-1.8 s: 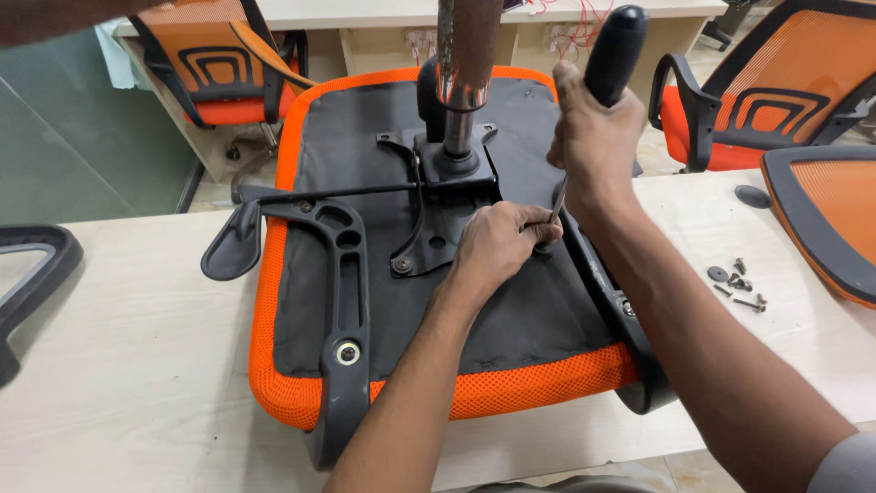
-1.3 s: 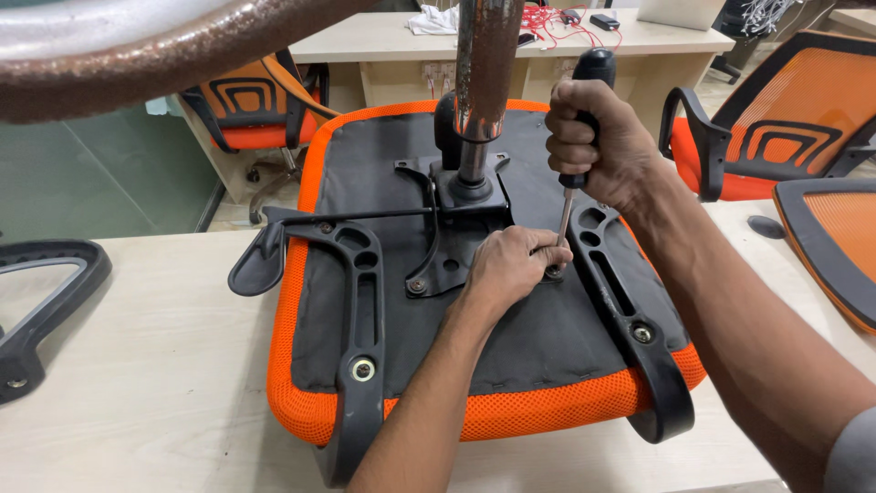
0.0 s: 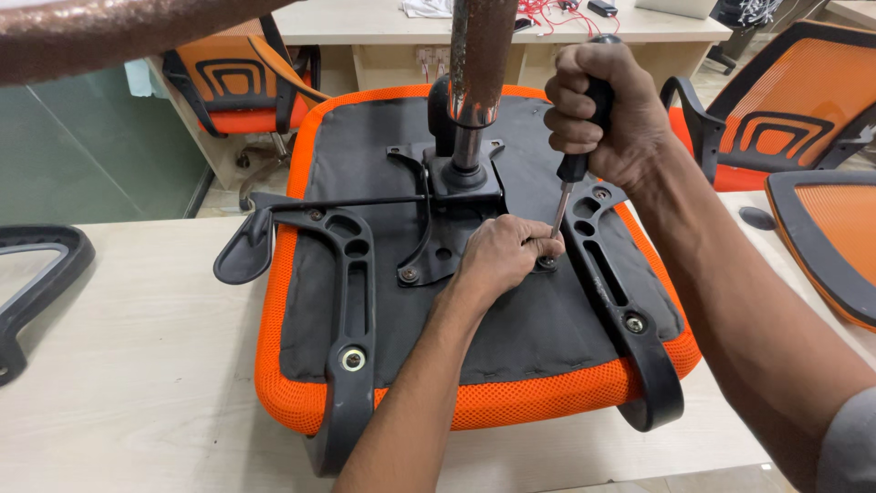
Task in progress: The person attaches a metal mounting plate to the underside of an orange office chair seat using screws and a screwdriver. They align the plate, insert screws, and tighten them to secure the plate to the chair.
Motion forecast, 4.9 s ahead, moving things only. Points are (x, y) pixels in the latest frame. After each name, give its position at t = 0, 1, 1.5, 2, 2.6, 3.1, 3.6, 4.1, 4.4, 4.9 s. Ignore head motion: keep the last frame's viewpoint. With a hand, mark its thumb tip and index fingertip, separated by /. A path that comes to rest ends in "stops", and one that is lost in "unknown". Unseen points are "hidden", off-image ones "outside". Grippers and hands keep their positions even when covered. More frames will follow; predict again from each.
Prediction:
black-handled screwdriver: (580, 142) (569, 147) (562, 145) (574, 143) (572, 147) (570, 145) (585, 142) (578, 142) (571, 144) (568, 154)
right hand: (586, 43)/(578, 79) (565, 56)/(570, 84) (559, 49)/(565, 81) (587, 40)/(582, 79) (580, 50)/(582, 81) (575, 42)/(582, 78) (590, 41)/(594, 75) (580, 41)/(581, 73) (565, 53)/(567, 79) (549, 84)/(568, 114)

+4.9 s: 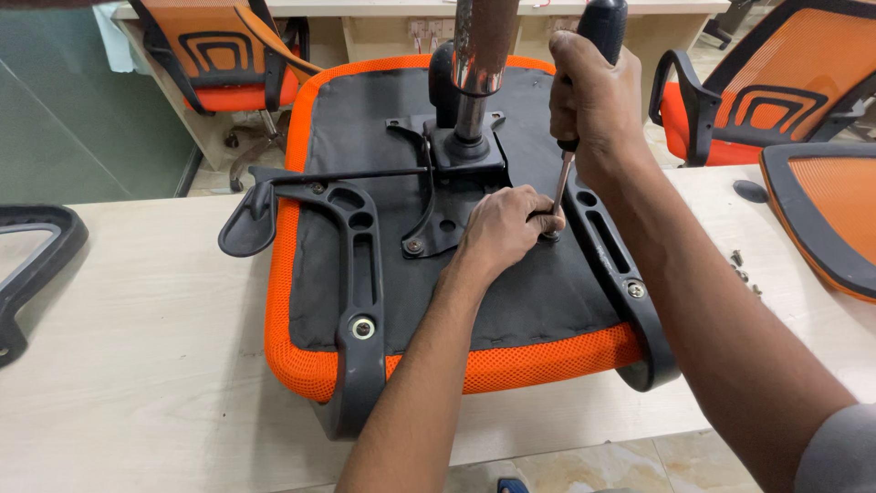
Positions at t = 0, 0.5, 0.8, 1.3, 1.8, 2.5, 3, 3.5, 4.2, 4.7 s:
black-handled screwdriver: (578, 118) (533, 87) (415, 132) (411, 115) (405, 126) (388, 128) (397, 126) (389, 120) stops
left hand: (562, 220)/(557, 219) (490, 205)/(490, 170) (439, 208)/(441, 210) (425, 217)/(427, 208) (425, 219)/(423, 215) (424, 219)/(421, 221) (419, 215)/(421, 222) (417, 217)/(417, 229) (412, 213)/(416, 219) (412, 213)/(416, 222)
right hand: (561, 46)/(578, 77) (501, 20)/(520, 51) (417, 41)/(412, 62) outside/(400, 49) outside/(376, 63) (380, 18)/(371, 86) (363, 6)/(378, 53) outside/(378, 47) (348, 5)/(365, 55) (348, 1)/(365, 48)

